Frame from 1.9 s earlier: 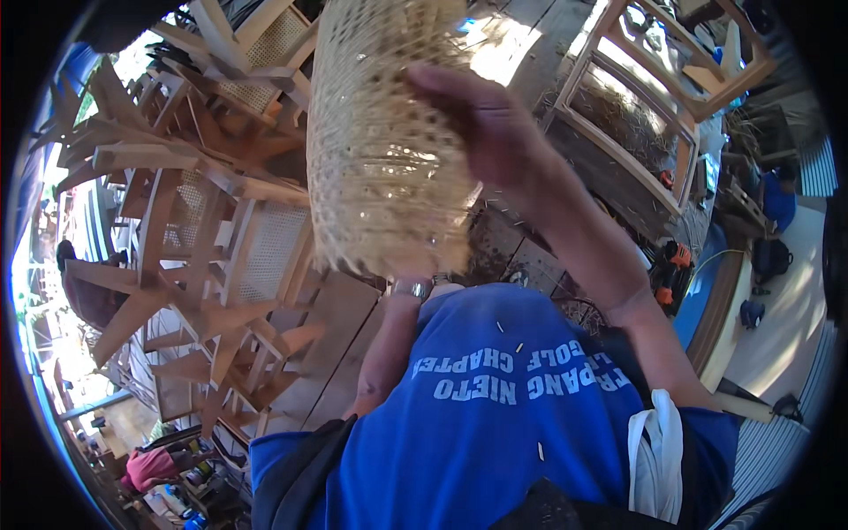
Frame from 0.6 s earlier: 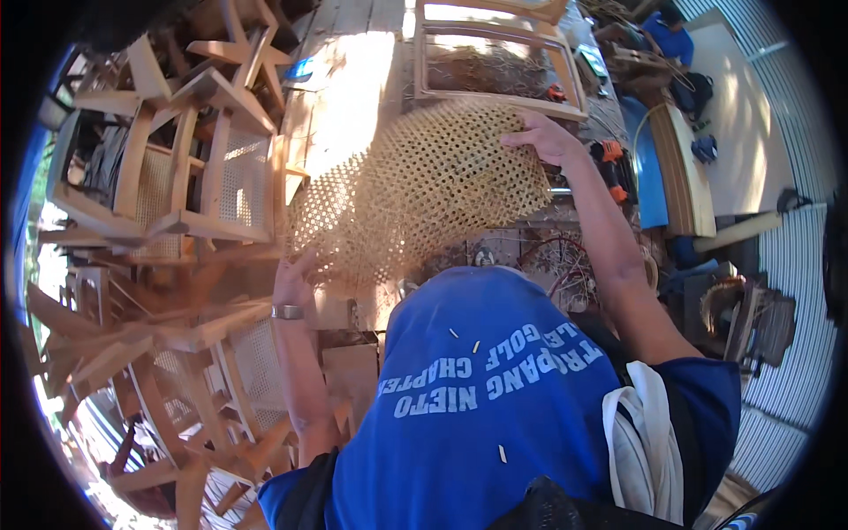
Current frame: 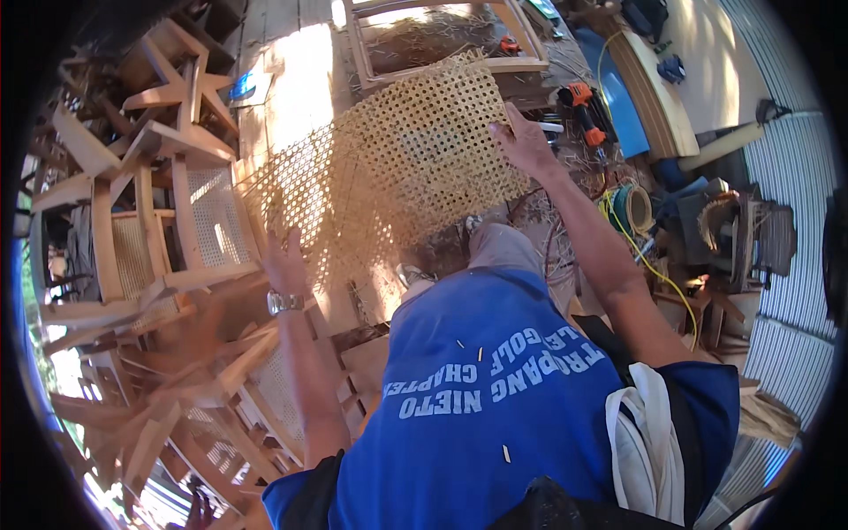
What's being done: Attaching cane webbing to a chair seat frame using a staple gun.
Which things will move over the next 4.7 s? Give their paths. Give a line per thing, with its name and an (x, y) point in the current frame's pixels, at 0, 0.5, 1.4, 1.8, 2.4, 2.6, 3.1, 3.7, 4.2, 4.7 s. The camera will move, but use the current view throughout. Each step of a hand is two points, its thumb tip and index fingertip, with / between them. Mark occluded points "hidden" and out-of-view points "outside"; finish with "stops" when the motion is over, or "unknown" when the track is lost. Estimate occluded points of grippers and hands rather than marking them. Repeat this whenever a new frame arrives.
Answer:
woven cane webbing sheet: (388, 170) (412, 121) (440, 46) (436, 49) (441, 54) (444, 51) (434, 55) (436, 53) (434, 44) (433, 46)
left hand: (296, 231)/(280, 221) (310, 186)/(298, 180) (341, 50)/(324, 59) (341, 62)/(321, 69) (339, 61)/(312, 68) (341, 64)/(313, 71) (345, 59)/(317, 61) (346, 61)/(330, 62) (345, 64)/(344, 52) (341, 70)/(343, 58)
right hand: (489, 126)/(502, 107) (520, 105)/(524, 93) (516, 27)/(532, 30) (516, 32)/(530, 38) (520, 27)/(530, 29) (524, 17)/(528, 18) (515, 35)/(529, 34) (529, 38)/(541, 36) (532, 38)/(542, 35) (536, 36)/(541, 39)

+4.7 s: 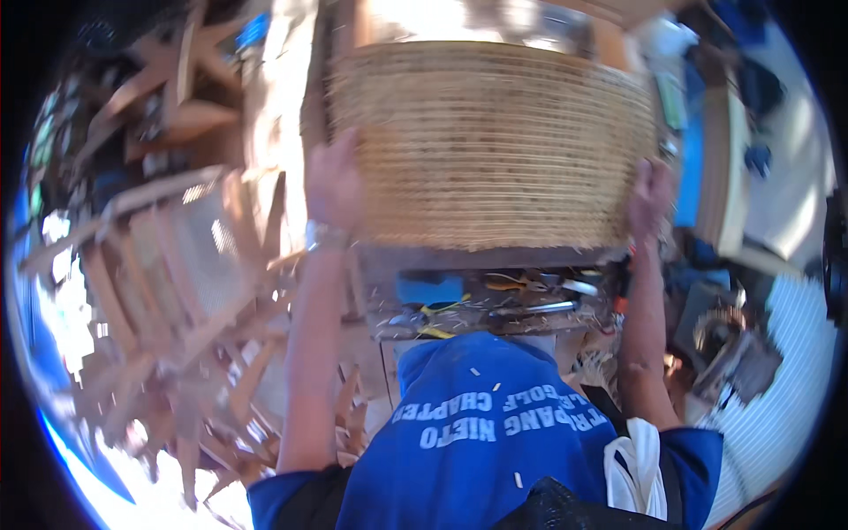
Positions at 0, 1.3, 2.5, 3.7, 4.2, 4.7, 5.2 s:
woven cane webbing sheet: (493, 140) (509, 145) (490, 133) (489, 138) (488, 142) (501, 148) (492, 159)
left hand: (346, 151)/(351, 130) (291, 150)/(287, 153) (349, 141)/(349, 148) (386, 167)/(367, 118) (345, 160)/(332, 123) (323, 152)/(308, 120) (354, 150)/(335, 110)
right hand: (640, 162)/(644, 160) (620, 151)/(621, 158) (648, 152)/(650, 163) (645, 153)/(643, 160) (622, 145)/(626, 156) (619, 152)/(622, 157) (623, 150)/(631, 151)

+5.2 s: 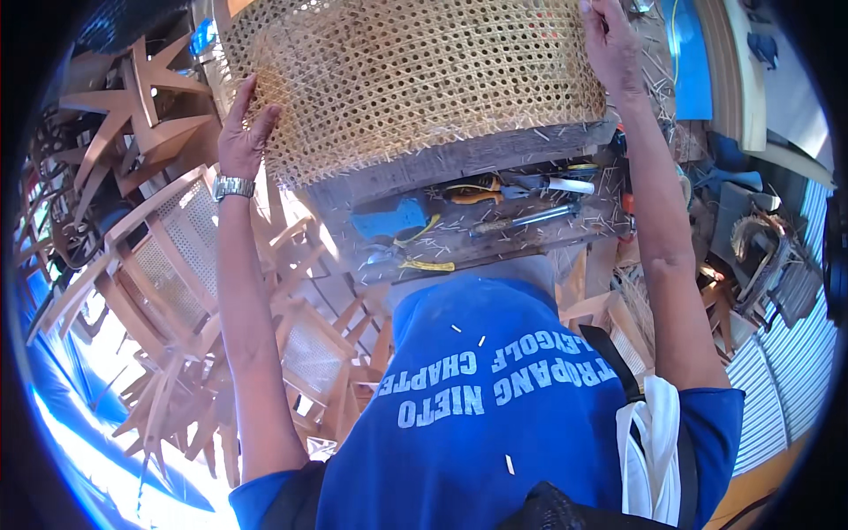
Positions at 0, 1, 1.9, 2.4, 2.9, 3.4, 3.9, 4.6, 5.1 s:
woven cane webbing sheet: (411, 64) (390, 48) (399, 52) (409, 74) (403, 63) (413, 63) (399, 54) (399, 63) (404, 65)
left hand: (274, 106)/(251, 78) (288, 137)/(262, 97) (303, 157)/(279, 62) (299, 151)/(277, 49) (293, 141)/(277, 53) (357, 138)/(295, 78) (375, 137)/(289, 76) (405, 142)/(397, 124) (423, 153)/(436, 135)
right hand: (578, 16)/(589, 15) (579, 66)/outside (556, 85)/outside (553, 92)/outside (557, 100)/(557, 5) (545, 107)/(566, 2) (536, 104)/(565, 4) (526, 98)/(528, 34) (523, 131)/(533, 104)

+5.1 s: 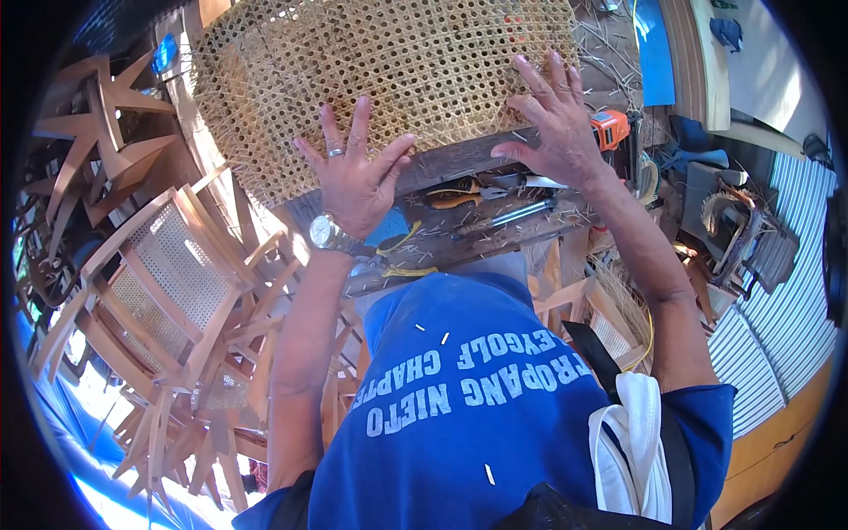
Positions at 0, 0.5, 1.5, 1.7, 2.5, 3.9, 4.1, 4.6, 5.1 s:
woven cane webbing sheet: (382, 69) (381, 71) (386, 68) (382, 67) (380, 67) (373, 56) (371, 56) (363, 50) (366, 48)
left hand: (403, 158)/(416, 139) (395, 158)/(416, 136) (399, 159)/(412, 133) (399, 157)/(412, 129) (357, 165)/(332, 148) (280, 175)/(278, 180) (283, 178)/(281, 182) stops
right hand: (503, 130)/(512, 103) (503, 136)/(508, 107) (463, 156)/(455, 119) (460, 156)/(452, 116) (474, 165)/(463, 125) (479, 160)/(469, 121) (485, 161)/(474, 120) stops

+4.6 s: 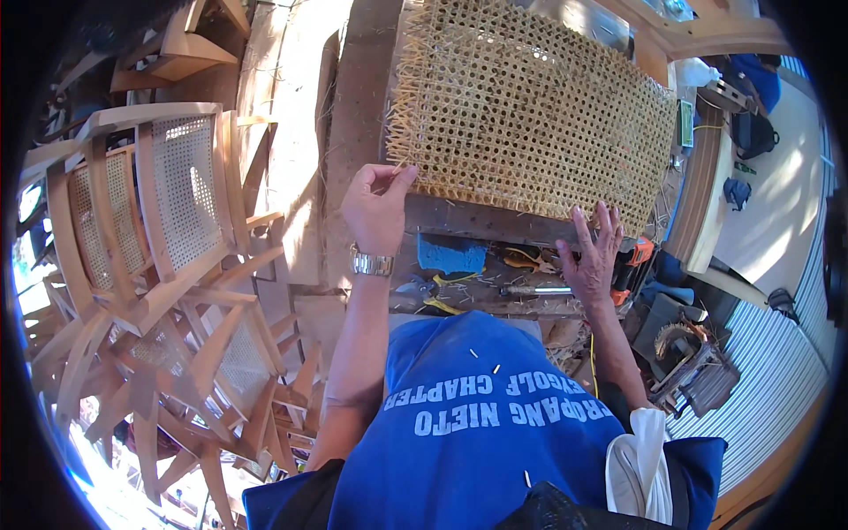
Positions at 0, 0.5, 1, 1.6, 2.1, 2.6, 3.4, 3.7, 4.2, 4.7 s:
woven cane webbing sheet: (537, 113) (538, 112) (543, 115) (530, 112) (526, 109) (564, 125) (540, 120) (534, 116) (547, 111) (540, 113)
left hand: (411, 169)/(399, 172) (404, 170)/(395, 171) (402, 168)/(393, 168) (344, 163)/(340, 167) (333, 159)/(330, 166) (337, 155)/(309, 146) (511, 195)/(507, 178) (389, 86)/(352, 76) (440, 94)/(397, 80) (412, 88)/(398, 96)
right hand: (564, 242)/(577, 209) (562, 241)/(575, 209) (562, 242)/(577, 210) (530, 237)/(550, 207) (526, 234)/(549, 206) (525, 233)/(550, 205) (539, 236)/(555, 210) (550, 236)/(565, 209) (560, 239)/(573, 211) (557, 238)/(570, 210)

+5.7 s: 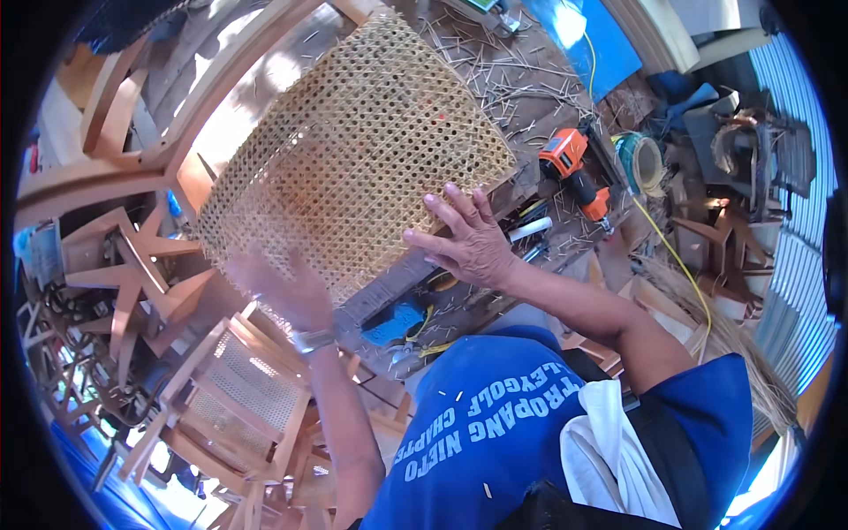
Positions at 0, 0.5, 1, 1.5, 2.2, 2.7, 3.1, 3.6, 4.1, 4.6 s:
woven cane webbing sheet: (347, 162) (371, 149) (363, 155) (359, 162) (339, 178) (326, 180) (333, 180) (348, 178) (346, 192) (348, 190)
left hand: (307, 234)/(270, 223) (390, 217)/(369, 186) unknown
right hand: (440, 249)/(420, 229) (437, 249)/(413, 230) (352, 135)/(353, 80) (395, 243)/(385, 183) (437, 248)/(414, 203) (450, 240)/(419, 201) (441, 240)/(417, 197) (438, 243)/(420, 199) (439, 262)/(410, 234) (434, 245)/(417, 214)

